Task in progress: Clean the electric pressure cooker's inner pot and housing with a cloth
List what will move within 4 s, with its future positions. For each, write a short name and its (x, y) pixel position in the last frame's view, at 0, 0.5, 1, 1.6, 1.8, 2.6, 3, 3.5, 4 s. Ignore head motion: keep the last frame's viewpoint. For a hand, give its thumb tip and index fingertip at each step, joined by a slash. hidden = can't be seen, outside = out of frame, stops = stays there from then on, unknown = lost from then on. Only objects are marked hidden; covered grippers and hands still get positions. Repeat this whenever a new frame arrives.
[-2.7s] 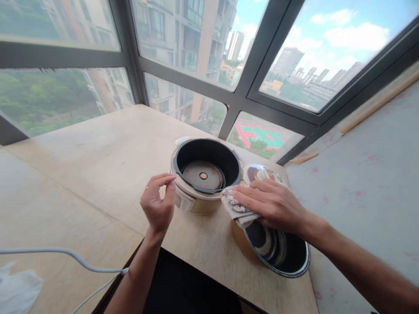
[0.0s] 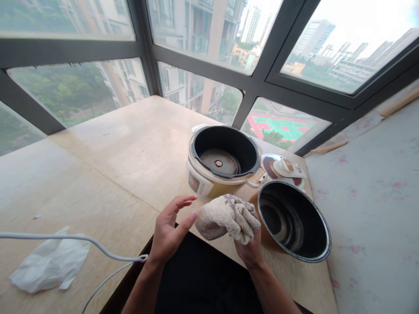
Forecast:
beige cleaning cloth: (226, 218) (234, 224) (221, 228) (222, 221) (223, 215) (252, 206) (246, 215) (248, 216) (252, 215)
black and gold inner pot: (291, 221) (291, 221) (291, 221) (291, 221) (290, 217) (312, 226) (325, 227) (358, 212) (337, 147)
left hand: (194, 213)/(194, 198) (245, 258)/(234, 204) (226, 240)/(225, 214) (218, 230)/(221, 208) (232, 226)/(223, 202) (264, 223)/(253, 191) (251, 223)/(244, 197) (259, 240)/(261, 212) (264, 262)/(265, 228)

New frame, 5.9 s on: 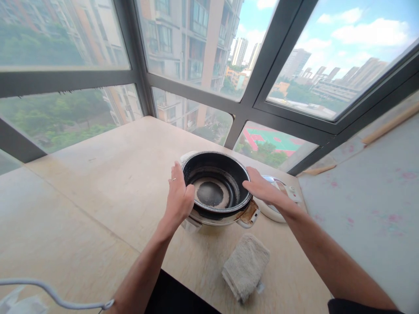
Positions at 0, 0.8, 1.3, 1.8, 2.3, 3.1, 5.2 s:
black and gold inner pot: (216, 184) (215, 185) (214, 185) (214, 185) (221, 191) stops
white and maroon cooker lid: (278, 196) (278, 196) (278, 196) (278, 196) (278, 196) (278, 196) (291, 190)
left hand: (192, 186)/(178, 162) (195, 183)/(182, 168) (175, 165)/(178, 160) (188, 157)/(190, 159) (184, 172)/(191, 168) (182, 204)/(178, 194) (186, 172)/(185, 168)
right hand: (246, 184)/(243, 178) (243, 185)/(244, 170) (257, 195)/(252, 194) (258, 207)/(251, 219) (266, 194)/(265, 203) (265, 229)/(264, 234) (298, 164)/(317, 174)

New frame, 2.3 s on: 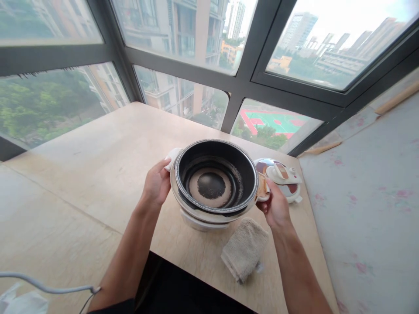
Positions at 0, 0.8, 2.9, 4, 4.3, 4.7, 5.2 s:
pressure cooker housing: (213, 197) (213, 199) (209, 201) (207, 213) (207, 213) stops
white and maroon cooker lid: (278, 180) (278, 180) (291, 171) (219, 171) (219, 171) (218, 174) (221, 175)
left hand: (172, 159)/(181, 154) (172, 195)/(168, 184) (174, 159)/(174, 155) (169, 161)/(175, 156) stops
right hand: (265, 177)/(263, 187) (263, 213)/(262, 218) (302, 141)/(323, 151) (214, 149)/(232, 149) (217, 155)/(230, 145) (214, 154)/(224, 145) (211, 153)/(215, 145)

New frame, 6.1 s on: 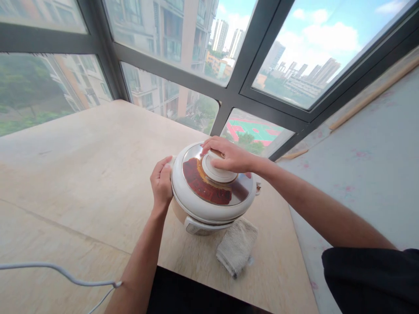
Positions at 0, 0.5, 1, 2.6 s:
right hand: (213, 162)/(204, 155) (210, 159)/(209, 151) (209, 162)/(212, 157) (247, 229)/(250, 207)

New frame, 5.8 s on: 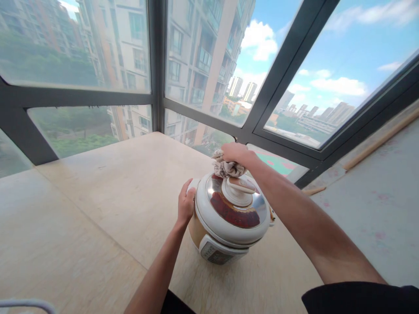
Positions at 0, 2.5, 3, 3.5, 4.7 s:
beige cleaning cloth: hidden (312, 267) (329, 302) outside outside
pressure cooker housing: (223, 242) hidden hidden (219, 240) (281, 276)
white and maroon cooker lid: (233, 204) (233, 204) (233, 204) (234, 200) (303, 236)

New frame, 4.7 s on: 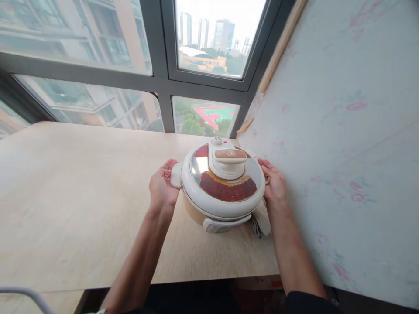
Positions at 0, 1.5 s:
white and maroon cooker lid: (223, 176) (245, 176)
left hand: (173, 174)/(171, 162) (149, 209)/(156, 206)
right hand: (261, 167)/(263, 162) (168, 215)/(163, 220)

